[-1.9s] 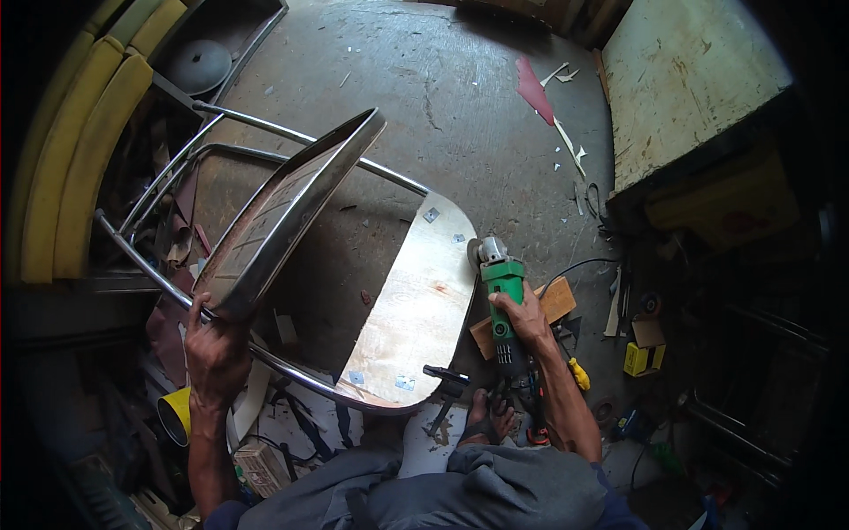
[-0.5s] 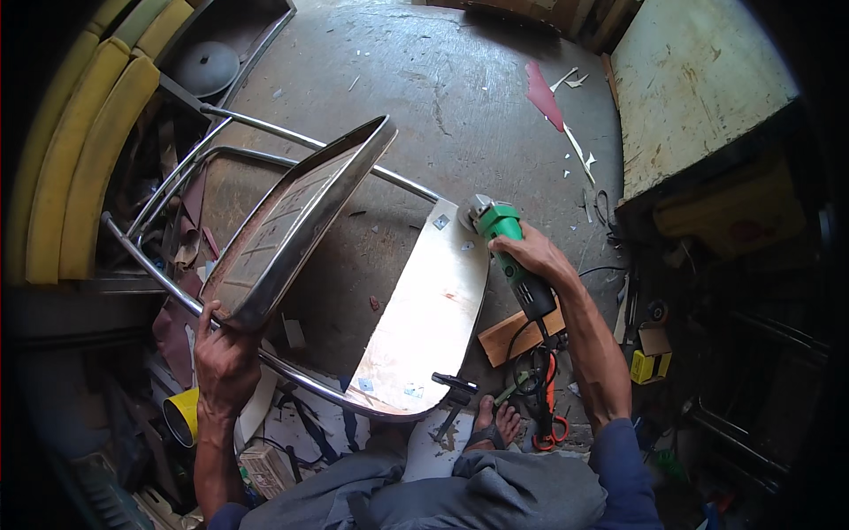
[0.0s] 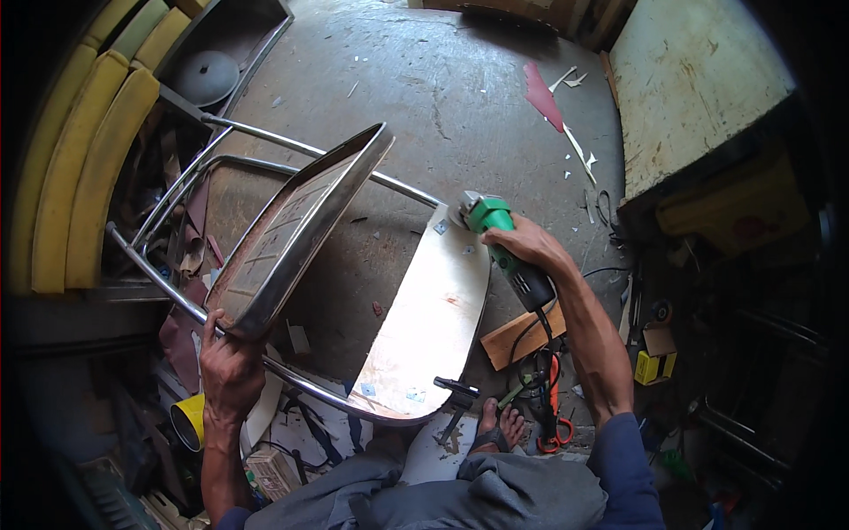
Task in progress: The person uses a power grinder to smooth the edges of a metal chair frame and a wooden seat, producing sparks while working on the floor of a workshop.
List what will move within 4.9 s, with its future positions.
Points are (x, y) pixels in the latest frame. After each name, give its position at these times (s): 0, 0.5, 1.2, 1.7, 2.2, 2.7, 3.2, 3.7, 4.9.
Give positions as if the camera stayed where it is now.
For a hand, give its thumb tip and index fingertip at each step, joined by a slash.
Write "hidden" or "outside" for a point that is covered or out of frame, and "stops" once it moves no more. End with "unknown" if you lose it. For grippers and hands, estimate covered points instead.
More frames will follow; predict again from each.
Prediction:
green angle grinder: (501, 236) (527, 277) (510, 373) (557, 372) (527, 409) (476, 410) (478, 413) (462, 407) (518, 402)
metal folding chair with wooden backrest: (305, 256) (304, 251) (305, 242) (304, 241) (323, 216) (320, 214) (322, 211) (314, 215) (322, 216)
left hand: (248, 348)/(273, 319) (251, 338)/(269, 318) (253, 335)/(267, 319) (263, 315)/(281, 288) (309, 280)/(322, 256) (311, 283)/(327, 255) (311, 286)/(327, 256) (306, 289)/(321, 259) (310, 282)/(320, 251)
right hand: (486, 239)/(499, 231) (513, 284)/(529, 271) (503, 387)/(517, 361) (546, 387)/(559, 363) (514, 436)/(541, 388) (475, 437)/(498, 376) (474, 439)/(500, 379) (466, 437)/(486, 376) (504, 425)/(541, 378)

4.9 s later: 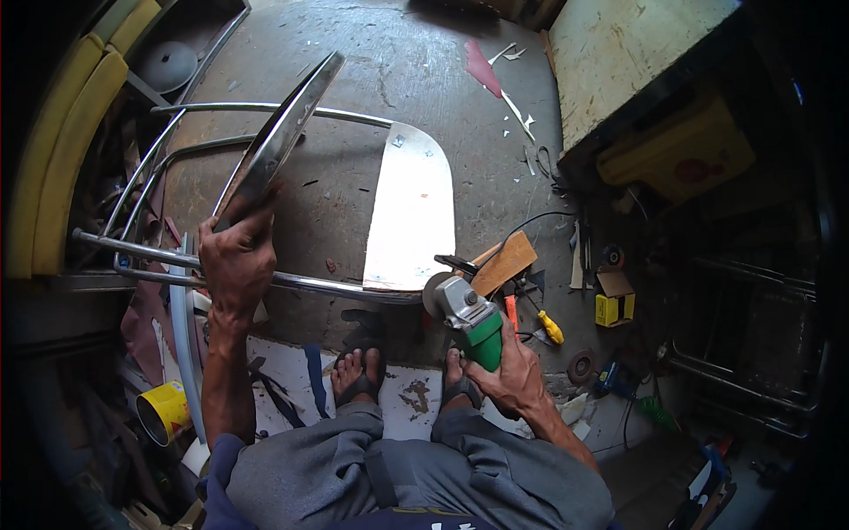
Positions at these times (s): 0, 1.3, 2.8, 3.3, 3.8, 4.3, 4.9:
green angle grinder: (480, 337) (538, 328) (549, 307) (580, 331) (567, 342) (565, 347) (559, 343)
metal folding chair with wooden backrest: (276, 183) (292, 201) stops
left hand: (267, 217)/(277, 184) (483, 407)/(487, 375) (510, 385)/(533, 347) (469, 382)/(480, 364) (439, 354)/(450, 335) (434, 363)/(445, 351) (408, 364)/(433, 346)
right hand: (469, 362)/(500, 309) (550, 324)/(521, 323) (573, 303)/(545, 274) (596, 327)/(577, 300) (584, 337)/(569, 323) (580, 337)/(563, 330) (549, 340)/(546, 338)

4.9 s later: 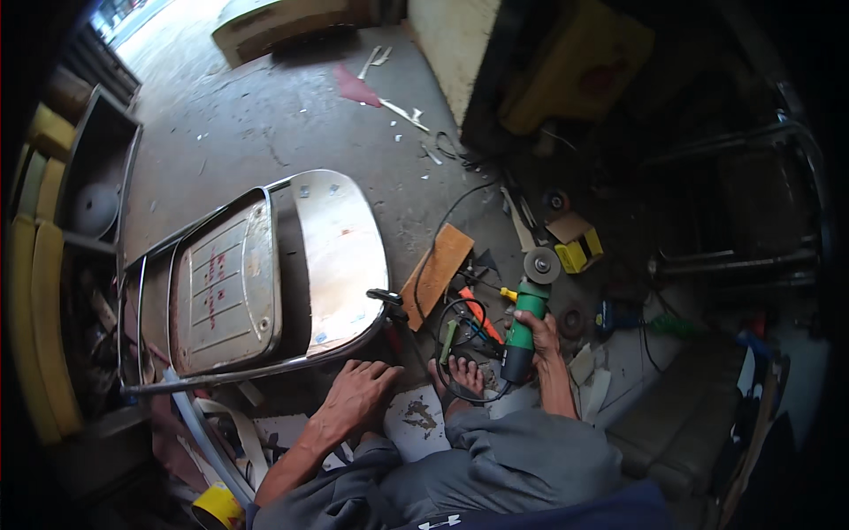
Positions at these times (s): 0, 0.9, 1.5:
green angle grinder: (528, 313) (552, 314) (555, 307)
left hand: (386, 395)/(401, 370) (386, 368)/(400, 341) (296, 325)/(271, 295)
right hand: (518, 313)/(518, 311) (548, 309)/(564, 305) (400, 268)/(408, 259)

